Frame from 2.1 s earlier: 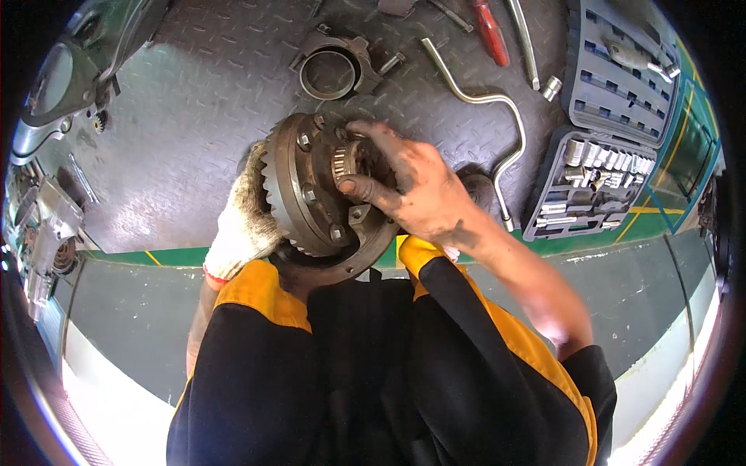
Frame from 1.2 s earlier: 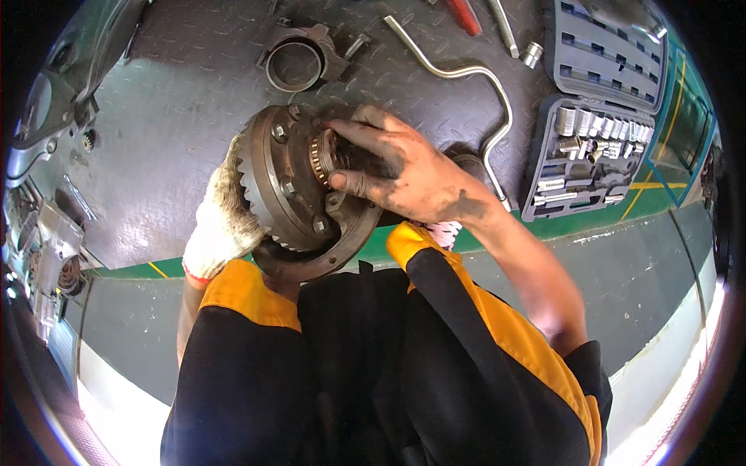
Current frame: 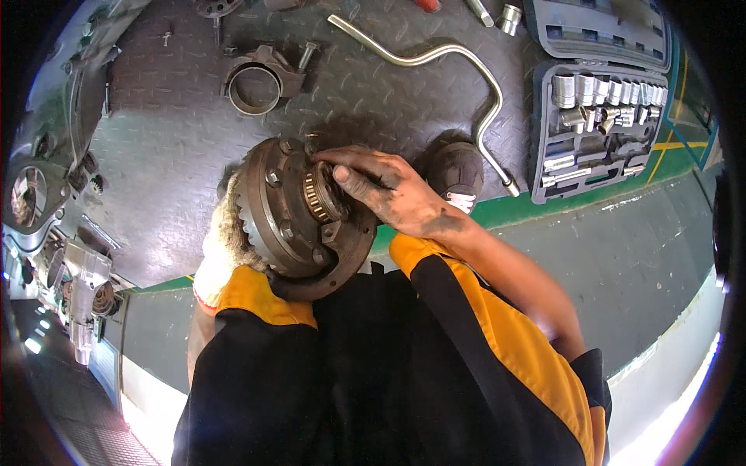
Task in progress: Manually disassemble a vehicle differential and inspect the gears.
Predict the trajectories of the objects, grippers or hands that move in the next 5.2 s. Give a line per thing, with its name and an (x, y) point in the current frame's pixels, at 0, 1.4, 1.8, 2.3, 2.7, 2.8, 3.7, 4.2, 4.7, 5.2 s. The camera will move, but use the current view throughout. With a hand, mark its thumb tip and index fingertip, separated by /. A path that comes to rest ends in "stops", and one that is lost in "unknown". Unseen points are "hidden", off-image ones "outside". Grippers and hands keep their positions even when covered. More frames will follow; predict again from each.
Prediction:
differential assembly with ring gear: (303, 214) hidden hidden (321, 216) (317, 216) (315, 215) (299, 214) (300, 215) (302, 210) (313, 217)
dark metal bearing cap with bolt: (269, 64) (289, 55) (332, 111) (319, 185) (315, 181) (320, 181) (317, 188) (306, 187) (300, 192) (299, 207)
right hand: (329, 178)/(318, 158) (307, 62)/(311, 40) (346, 112)/(328, 62) (333, 160)/(283, 154) (319, 159)/(278, 145) (327, 164)/(280, 153) (306, 228)/(278, 147) (297, 227)/(297, 121) (302, 251)/(316, 131) (336, 291)/(308, 181)

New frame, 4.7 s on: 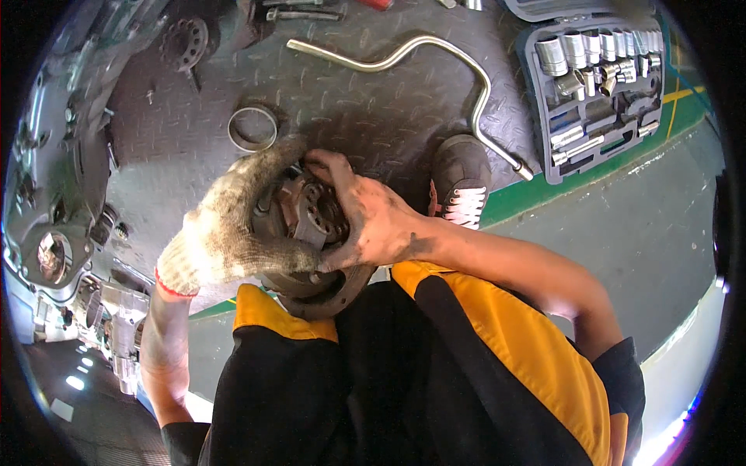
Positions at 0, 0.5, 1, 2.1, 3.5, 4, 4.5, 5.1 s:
differential assembly with ring gear: (305, 233) (317, 238) (316, 233) (309, 234) (310, 237) (308, 234) (328, 198) (380, 317)
dark metal bearing cap with bolt: (303, 216) (305, 229) (314, 226) (311, 217) (331, 219) (333, 205) (351, 192) (416, 311)
left hand: (300, 256)/(296, 147) (309, 265)/(301, 164) (303, 263)/(308, 169) (266, 167)/(289, 156) (232, 207)/(259, 208) (244, 205)/(290, 195) (300, 203)/(300, 193) (346, 327)/(328, 309)
right hand: (312, 271)/(308, 153) (353, 305)/(308, 204) (338, 273)/(318, 171) (296, 209)/(310, 177) (308, 231)/(338, 234) (302, 214)/(329, 201) (307, 192)/(341, 190) (431, 345)/(380, 263)

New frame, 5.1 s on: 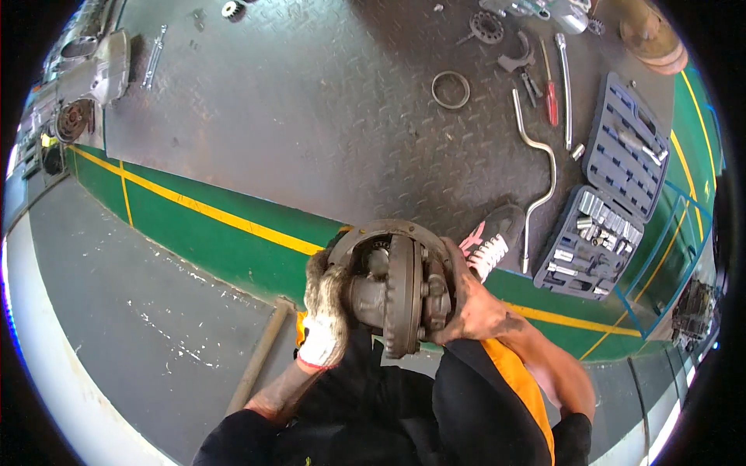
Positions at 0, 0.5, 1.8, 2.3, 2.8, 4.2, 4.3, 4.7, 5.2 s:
differential assembly with ring gear: (394, 287) (379, 314) (369, 272) (364, 266) (361, 265) (349, 271) (351, 270) (354, 269) (358, 266)
dark metal bearing cap with bolt: (436, 296) (414, 340) (395, 285) (399, 282) (381, 283) (383, 282) (384, 281) (385, 280) (386, 288)
left hand: (342, 278)/(336, 250) (346, 299)/(329, 277) (342, 246)/(338, 238) (346, 238)/(340, 228) (337, 236)/(330, 225) (322, 248)/(328, 234) (324, 250)/(334, 235) (339, 253)/(328, 229) (347, 255)/(336, 229)
right hand: (426, 340)/(431, 240) (403, 366)/(424, 282) (377, 313)/(405, 252) (375, 306)/(401, 250) (363, 304)/(398, 248) (372, 302)/(380, 285) (374, 299)/(384, 285) (376, 286)/(385, 293) (388, 285)/(386, 298)

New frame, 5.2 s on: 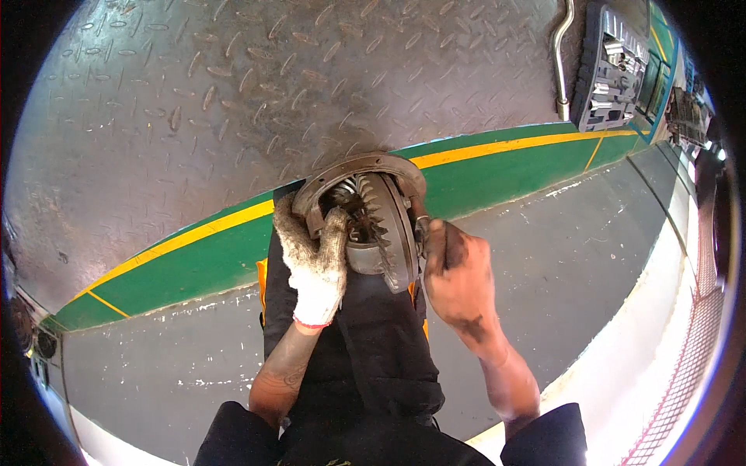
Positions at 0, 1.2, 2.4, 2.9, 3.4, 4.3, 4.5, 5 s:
differential assembly with ring gear: (364, 221) (366, 213) (363, 214) (364, 216) (362, 209) stops
dark metal bearing cap with bolt: (423, 231) (416, 226) (417, 231) (421, 225) (410, 221) (425, 230) stops
chrome speed handle wrench: (563, 29) (563, 29) (563, 29) (563, 29) outside (606, 417) (602, 443) outside
left hand: (339, 216)/(298, 191) (338, 210)/(296, 189) (335, 213)/(292, 193) (339, 214)/(295, 193) (317, 229)/(281, 197) (448, 358)/(467, 314) (535, 415)/(587, 406) (573, 405)/(578, 398)
right hand: (426, 228)/(429, 243) (415, 240)/(424, 239) (423, 223)/(424, 228) (433, 213)/(439, 243) (535, 57)/(567, 45) (542, 305)/(509, 297) (528, 371)/(517, 335) (594, 465)/(620, 422)

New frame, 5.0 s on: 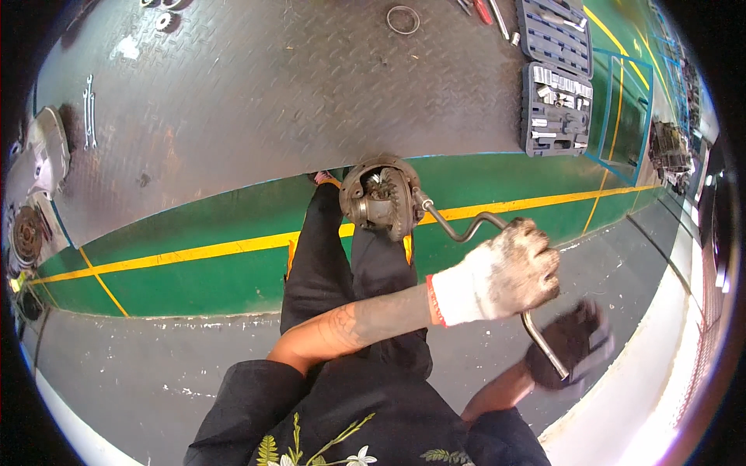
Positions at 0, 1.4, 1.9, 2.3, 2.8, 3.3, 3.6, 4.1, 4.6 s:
chrome speed handle wrench: (511, 233) (518, 247) (521, 258) (483, 302) (523, 289) (518, 286) (525, 327) (540, 296) (526, 292)
left hand: (535, 295)/(535, 284) (531, 251)/(527, 238) (540, 265)/(529, 258) (485, 321)/(470, 312) (489, 319)/(484, 310) (470, 326)/(468, 310) (493, 366)/(493, 354) (486, 339)/(479, 323) (468, 319)/(472, 304)
right hand: (591, 370)/(595, 316) (594, 373)/(547, 379) (596, 373)/(545, 382) (613, 348)/(571, 363) (574, 375)/(542, 383) (569, 368)/(539, 383) (582, 397)/(556, 405) (566, 379)/(545, 390) (547, 359)/(530, 379)

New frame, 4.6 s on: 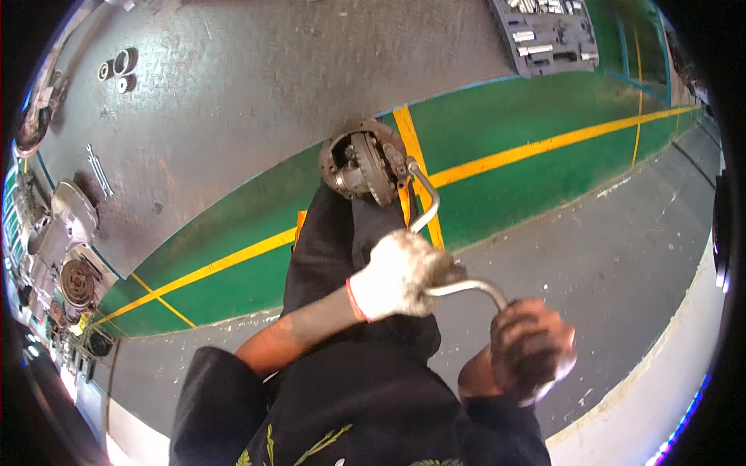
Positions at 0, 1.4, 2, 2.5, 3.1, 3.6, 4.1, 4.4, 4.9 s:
chrome speed handle wrench: (414, 266) (431, 279) (444, 248) (471, 259) (458, 259) (474, 223) (451, 271) (485, 235) (422, 266)
left hand: (458, 288)/(459, 269) (482, 293)/(479, 275) (493, 247)/(473, 232) (498, 283)/(488, 276) (491, 275)/(495, 257) (496, 236)/(497, 225) (481, 295)/(480, 278) (497, 268)/(497, 252) (463, 285)/(456, 279)
right hand: (530, 354)/(520, 373) (567, 391)/(544, 389) (625, 324)/(594, 341) (515, 392)/(519, 399) (521, 393)/(509, 389) (468, 410)/(463, 401) (562, 359)/(548, 355) (484, 404)/(476, 393) (529, 375)/(514, 367)

